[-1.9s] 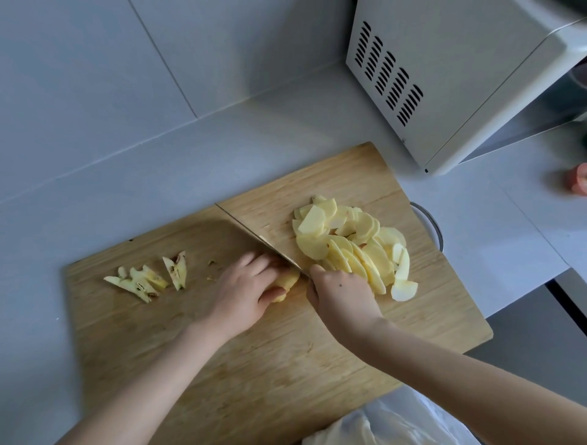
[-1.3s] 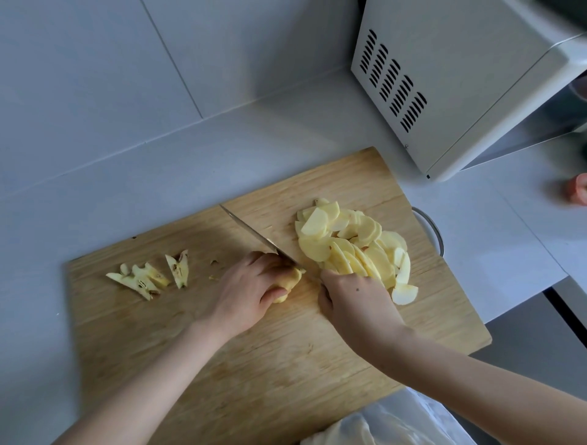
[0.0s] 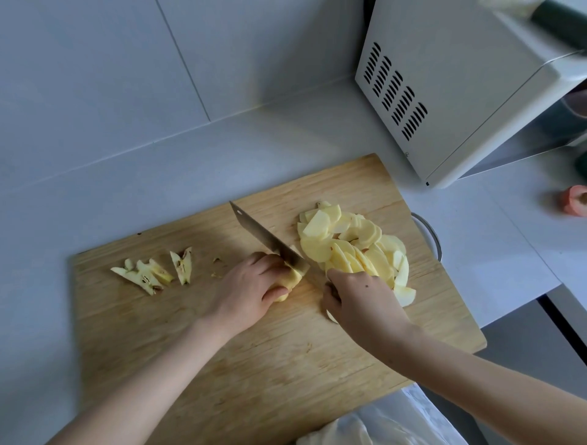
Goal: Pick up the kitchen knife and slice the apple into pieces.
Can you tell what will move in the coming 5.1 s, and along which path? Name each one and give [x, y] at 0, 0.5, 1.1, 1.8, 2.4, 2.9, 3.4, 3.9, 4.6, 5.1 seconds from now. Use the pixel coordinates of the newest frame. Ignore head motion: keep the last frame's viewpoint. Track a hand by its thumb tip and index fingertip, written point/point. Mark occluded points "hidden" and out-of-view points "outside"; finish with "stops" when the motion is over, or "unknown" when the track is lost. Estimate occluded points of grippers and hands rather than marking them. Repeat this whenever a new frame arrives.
cleaver with wooden handle: [291, 256] [287, 251] [282, 257] [282, 258] [283, 260] [276, 254] [295, 252] [296, 257] [294, 259] [292, 250]
left hand: [284, 294]/[288, 275] [281, 294]/[282, 277] [283, 294]/[282, 279] [281, 294]/[282, 278] [277, 296]/[283, 276] [274, 291]/[278, 277] [272, 293]/[274, 270] [288, 293]/[290, 273] [288, 290]/[293, 274] [287, 286]/[291, 277]
right hand: [326, 280]/[340, 298] [315, 273]/[323, 288] [312, 276]/[320, 289] [310, 277]/[319, 290] [319, 278]/[325, 295] [304, 272]/[312, 287] [321, 273]/[328, 290] [324, 278]/[331, 296] [328, 276]/[340, 295] [323, 275]/[336, 294]

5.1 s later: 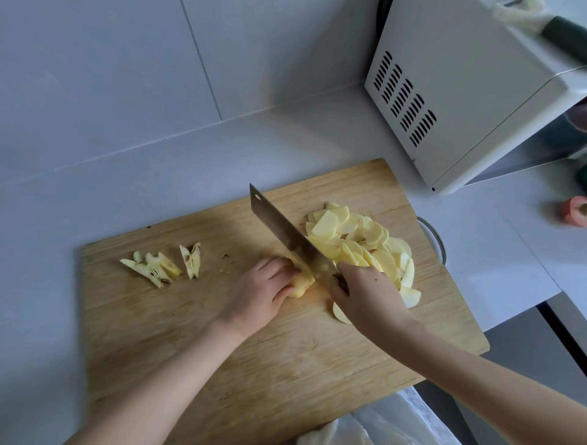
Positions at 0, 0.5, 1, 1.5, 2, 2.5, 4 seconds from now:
cleaver with wooden handle: [303, 248] [303, 258] [303, 252] [295, 255] [301, 257] [284, 253] [290, 261]
right hand: [333, 273]/[346, 292] [335, 275]/[350, 295] [331, 277]/[345, 294] [324, 275]/[336, 292] [334, 279]/[349, 300] [309, 274]/[320, 289] [319, 278]/[332, 297]

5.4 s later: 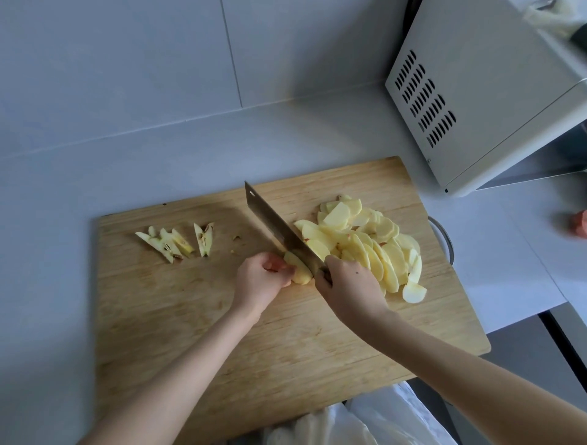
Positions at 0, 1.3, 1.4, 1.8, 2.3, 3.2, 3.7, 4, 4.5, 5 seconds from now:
cleaver with wooden handle: [295, 244] [289, 247] [293, 245] [301, 248] [291, 246] [287, 249] [295, 253] [285, 253] stops
left hand: [295, 267]/[289, 266] [295, 268]/[289, 268] [294, 269]/[290, 266] [296, 270]/[291, 271] [294, 268]/[289, 267] [291, 272]/[290, 272] [292, 273]/[294, 275] [293, 271]/[293, 273] [290, 272]/[295, 275] [285, 276]/[292, 283]
right hand: [321, 268]/[333, 284] [315, 267]/[325, 280] [317, 267]/[329, 283] [330, 272]/[343, 291] [315, 268]/[329, 285] [313, 272]/[324, 288] [323, 274]/[334, 293] [310, 272]/[322, 289] [321, 276]/[332, 294] [316, 273]/[329, 291]

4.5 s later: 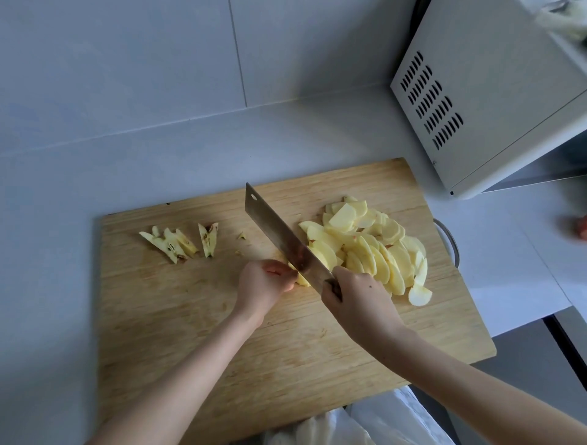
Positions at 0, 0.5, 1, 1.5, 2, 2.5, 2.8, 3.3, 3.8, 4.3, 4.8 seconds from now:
cleaver with wooden handle: [298, 253] [294, 255] [310, 243] [349, 252] [406, 270] [406, 197] [347, 177] [347, 178] stops
peeled apple piece: [300, 276] [300, 278] [307, 268] [309, 267] stops
apple core scraps: [180, 242] [180, 242] [180, 242] [180, 242] [180, 242] [180, 242] [180, 242] [180, 242] [180, 242] [193, 241] [177, 342]
left hand: [295, 274]/[300, 276] [290, 278]/[297, 284] [304, 268]/[300, 273] [389, 246]/[370, 223] [349, 231]/[357, 208] [322, 221]/[321, 210] [286, 224]/[290, 218] [248, 255]/[251, 246] [194, 262]/[193, 248] [172, 213]/[169, 203] [164, 321]/[171, 296]
right hand: [327, 278]/[339, 297] [323, 275]/[336, 294] [337, 273]/[356, 285] [403, 305]/[411, 288] [462, 311]/[462, 297] [455, 229]/[471, 214] [385, 194]/[388, 176] [393, 196]/[386, 191] [334, 200]/[328, 193] [213, 229]/[221, 212] [172, 338]/[165, 314]

